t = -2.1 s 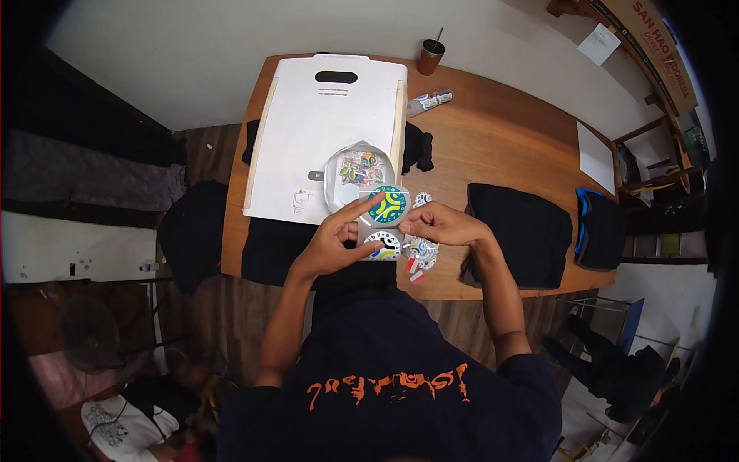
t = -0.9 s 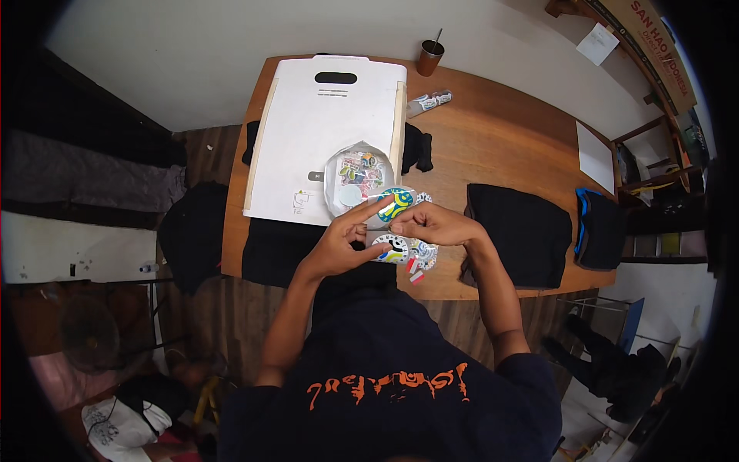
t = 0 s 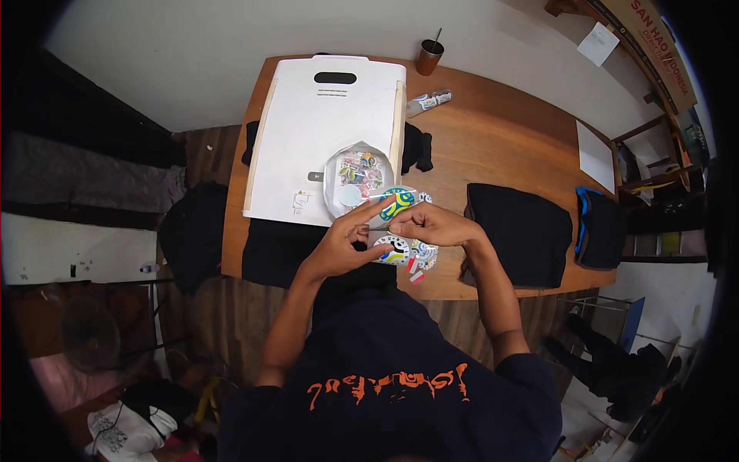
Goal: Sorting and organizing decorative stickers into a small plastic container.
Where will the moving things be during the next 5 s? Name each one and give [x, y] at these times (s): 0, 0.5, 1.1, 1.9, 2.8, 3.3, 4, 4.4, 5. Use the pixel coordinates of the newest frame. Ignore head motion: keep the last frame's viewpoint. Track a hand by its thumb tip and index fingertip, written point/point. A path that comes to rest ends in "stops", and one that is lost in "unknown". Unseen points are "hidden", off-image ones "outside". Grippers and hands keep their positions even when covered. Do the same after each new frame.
black thread snips: [378, 230] [415, 221] [410, 209] [421, 214] [428, 216] [430, 217] [452, 199] [416, 207] [432, 202]
round teal and yellow sticker: [396, 204] [371, 197] [382, 214] [390, 223] [393, 216] [394, 214] [432, 197] [404, 212] hidden
round white, blue and yellow sticker: [391, 248] [375, 245] [376, 255] [378, 259] [379, 257] [380, 256] [392, 272] [389, 269] [380, 252]
left hand: [386, 247]/[391, 194] [365, 240]/[362, 190] [371, 254]/[370, 212] [373, 257]/[376, 213] [373, 255]/[375, 209] [374, 254]/[372, 208] [384, 270]/[387, 241] [382, 268]/[385, 244] [368, 243]/[366, 223]
right hand: [389, 226]/[386, 235] [414, 219]/[411, 233] [383, 215]/[387, 211] [395, 217]/[390, 206] [396, 224]/[399, 215] [397, 223]/[401, 216] [434, 198]/[439, 190] [402, 209]/[403, 200] [419, 201]/[409, 203]

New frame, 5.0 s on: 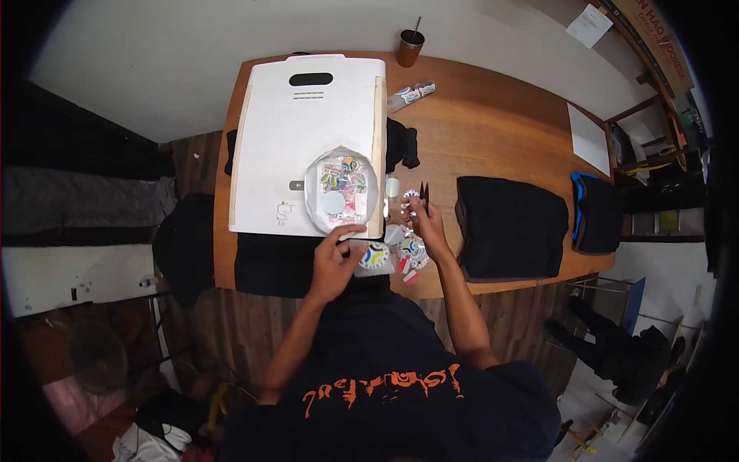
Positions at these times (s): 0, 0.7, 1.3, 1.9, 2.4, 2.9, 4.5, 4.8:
black thread snips: [424, 198] [405, 221] [409, 220] [409, 226] [405, 225] [403, 226] [395, 232] [393, 233]
round white, blue and yellow sticker: [373, 254] [370, 216] [366, 207] [357, 211] [360, 211] stops
round white, blue and orange sticker: hidden [372, 237] [370, 241] [367, 251] [368, 257] stops
left hand: [359, 246]/[357, 225] [354, 231]/[335, 205] [366, 245]/[357, 204] [363, 253]/[349, 198] [364, 255]/[353, 192] [368, 257]/[357, 193] stops
right hand: [410, 198]/[400, 200] [376, 228]/[377, 221] [379, 229]/[378, 217] [385, 233]/[378, 219] [411, 225]/[402, 235] [410, 221]/[407, 239] [402, 228]/[406, 242] [401, 229]/[405, 243]

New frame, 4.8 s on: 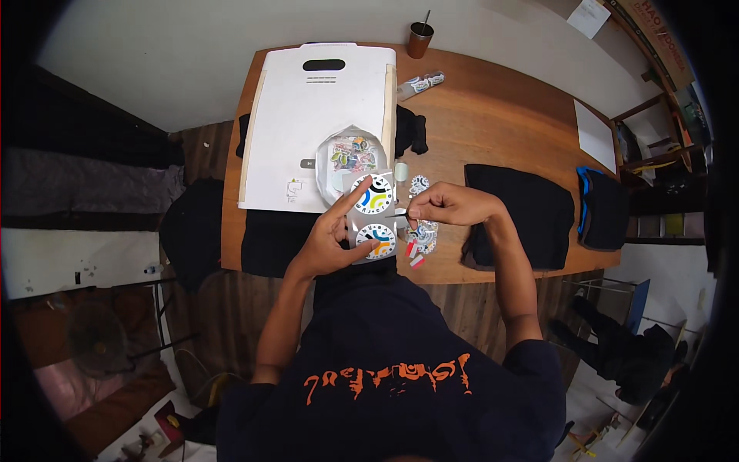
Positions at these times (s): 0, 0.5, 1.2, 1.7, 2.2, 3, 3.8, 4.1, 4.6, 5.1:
black thread snips: [400, 215] [399, 215] [399, 216] [400, 215] [398, 215] [395, 213] [389, 215] [384, 217] [393, 211] [393, 212]
right hand: [407, 211]/[411, 226] [407, 209]/[411, 225] [406, 210]/[409, 223] [408, 209]/[412, 223] [405, 210]/[410, 223] [402, 211]/[406, 223] [395, 212]/[394, 223] [389, 212]/[384, 212] [399, 207]/[395, 207] [396, 204]/[400, 203]

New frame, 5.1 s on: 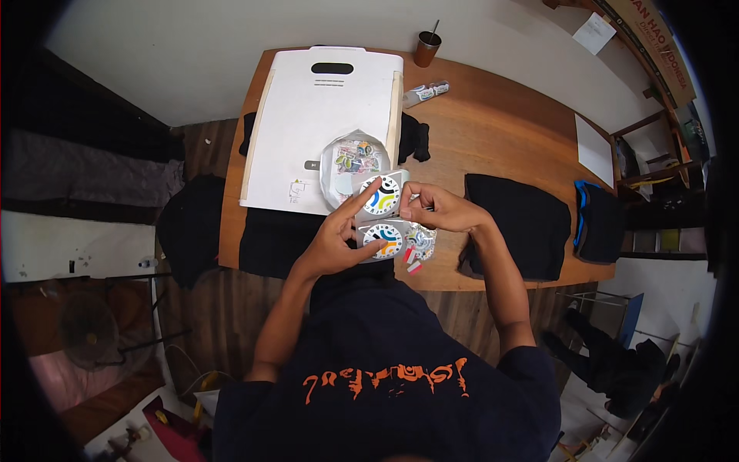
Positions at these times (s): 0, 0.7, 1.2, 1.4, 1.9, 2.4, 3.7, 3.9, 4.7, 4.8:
black thread snips: [394, 217] [390, 219] [382, 221] [380, 222] [379, 223] [375, 225] [402, 239] [421, 237] [410, 225] [418, 224]
round white, blue and yellow sticker: [380, 195] [382, 196] [384, 197] [386, 197] [387, 197] [387, 197] [377, 220] [373, 225] [385, 229] [392, 228]
left hand: [383, 244]/[377, 178] [383, 245]/[377, 179] [385, 245]/[381, 179] [385, 245]/[383, 179] [387, 248]/[382, 181] [387, 249]/[382, 181] [372, 251]/[364, 211] [367, 244]/[368, 218] [378, 233]/[375, 219] [378, 232]/[375, 218]
right hand: [397, 210]/[401, 208] [394, 213]/[392, 221] [387, 217]/[382, 218] [387, 220]/[385, 221] [386, 223]/[389, 228] [381, 219]/[386, 228] [386, 249]/[384, 249] [403, 243]/[404, 243] [397, 230]/[396, 229] [403, 228]/[403, 226]

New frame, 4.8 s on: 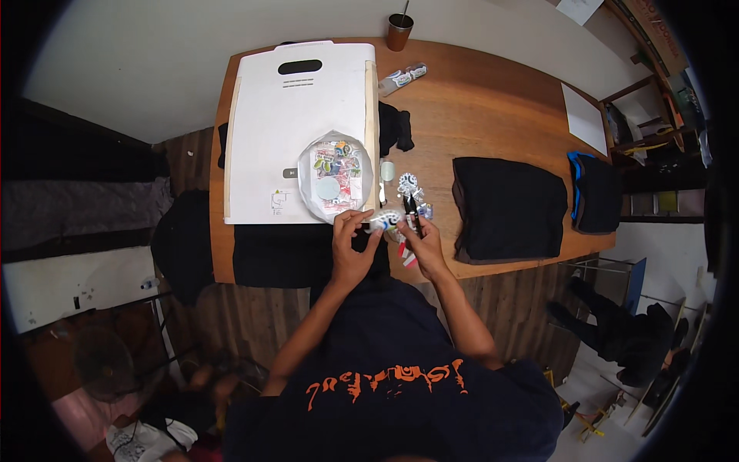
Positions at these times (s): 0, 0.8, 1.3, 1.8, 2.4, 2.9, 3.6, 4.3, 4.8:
black thread snips: [412, 214] [394, 188] [392, 187] [389, 195] [425, 225] [411, 231] [404, 203] [432, 237] [427, 239]
round white, blue and yellow sticker: [386, 221] [392, 177] hidden hidden hidden hidden hidden hidden hidden
left hand: [371, 228]/[367, 213] [367, 266]/[367, 251] unknown
right hand: [396, 220]/[397, 218] [392, 189]/[393, 180] [381, 192]/[392, 184] [377, 194]/[390, 188] [409, 227]/[426, 212] [398, 237]/[416, 222] [389, 212]/[397, 205] [416, 237]/[424, 240] [404, 240]/[422, 238]

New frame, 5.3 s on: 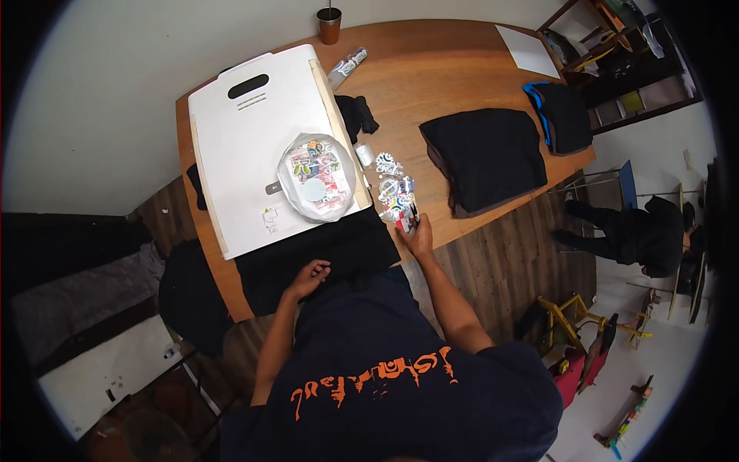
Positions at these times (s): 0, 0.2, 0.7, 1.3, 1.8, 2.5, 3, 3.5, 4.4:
black thread snips: [415, 215] [414, 217] [433, 201] [396, 173] [393, 176] [382, 179] [353, 203] [351, 202] [346, 201]
red and white rectangular sticker: [401, 225] [404, 225] [409, 212] [336, 196] [332, 194] [305, 193] [302, 191] [306, 191] [308, 193]
left hand: [324, 268]/[325, 262] [326, 266]/[327, 261] [351, 265]/[352, 254] [336, 197]/[333, 188] [335, 199]/[332, 187] [309, 196]/[309, 183] [316, 194]/[311, 179] [321, 195]/[315, 178] [324, 196]/[316, 180]
right hand: [396, 225]/[410, 218] [398, 224]/[411, 216] [405, 210]/[420, 206] [359, 190]/[379, 184] [353, 193]/[375, 189] [360, 196]/[373, 190] [356, 211]/[341, 216] unknown

